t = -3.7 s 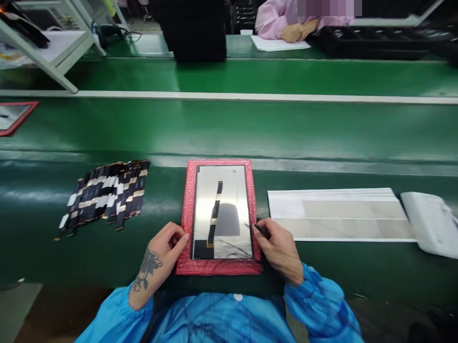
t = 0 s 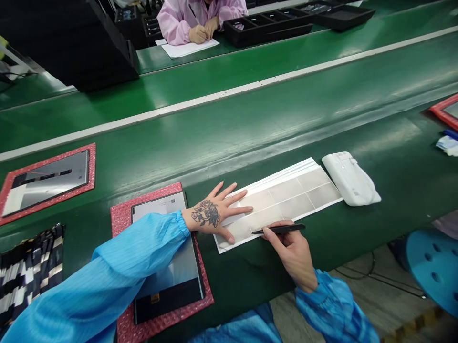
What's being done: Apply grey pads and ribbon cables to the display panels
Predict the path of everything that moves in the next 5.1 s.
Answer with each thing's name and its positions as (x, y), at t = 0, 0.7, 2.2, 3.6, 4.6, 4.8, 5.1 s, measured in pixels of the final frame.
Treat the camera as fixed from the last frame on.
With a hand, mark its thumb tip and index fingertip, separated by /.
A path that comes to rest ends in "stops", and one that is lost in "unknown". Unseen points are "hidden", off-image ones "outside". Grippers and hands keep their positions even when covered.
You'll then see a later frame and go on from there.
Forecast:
black tweezers: (279, 229) (279, 229) (264, 282) (228, 273) (228, 282) stops
grey adhesive pad: (243, 229) (242, 229) (208, 280) (181, 285) (185, 284) stops
right hand: (265, 228)/(267, 229) (265, 229)/(267, 228) (242, 279)/(253, 275) (210, 278)/(219, 271) (209, 283)/(216, 281) stops

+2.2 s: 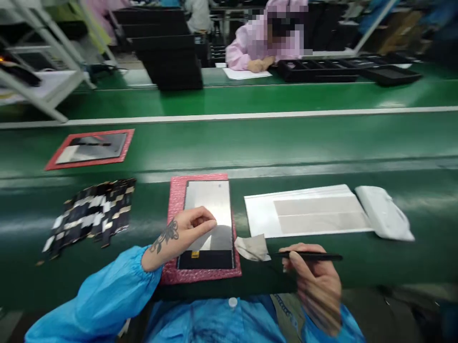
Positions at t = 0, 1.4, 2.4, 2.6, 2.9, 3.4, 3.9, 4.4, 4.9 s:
black tweezers: (308, 255) (262, 253) (258, 262) (258, 262) (258, 262) (259, 263) (259, 263) (259, 263) (263, 263)
grey adhesive pad: (252, 248) (215, 254) (215, 256) stops
left hand: (219, 222)/(216, 227) (197, 256)/(193, 242) (196, 261)/(198, 243) (196, 261)/(198, 244) (196, 261)/(199, 244) (195, 263)/(201, 249) (196, 262)/(201, 248) (203, 273)/(208, 256) (226, 288)/(217, 248)
right hand: (288, 248)/(294, 252) (247, 252)/(251, 251) (242, 258)/(245, 261) (242, 258)/(244, 261) (243, 259)/(244, 261) (243, 259)/(244, 260) (243, 260)/(245, 261) (243, 259)/(244, 261) (248, 260)/(250, 261)

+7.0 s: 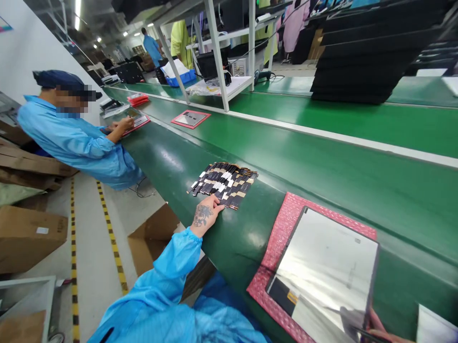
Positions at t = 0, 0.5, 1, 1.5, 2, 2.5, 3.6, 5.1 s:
black tweezers: hidden hidden (349, 336) (330, 308) (317, 292) (312, 288) stops
black ribbon cable: hidden hidden (288, 241) (338, 290) (332, 281) (321, 273) stops
left hand: (221, 207)/(218, 206) (216, 199)/(217, 206) (282, 275)/(273, 273) (303, 306)/(301, 293) (281, 304)/(292, 297) (279, 301)/(290, 299) stops

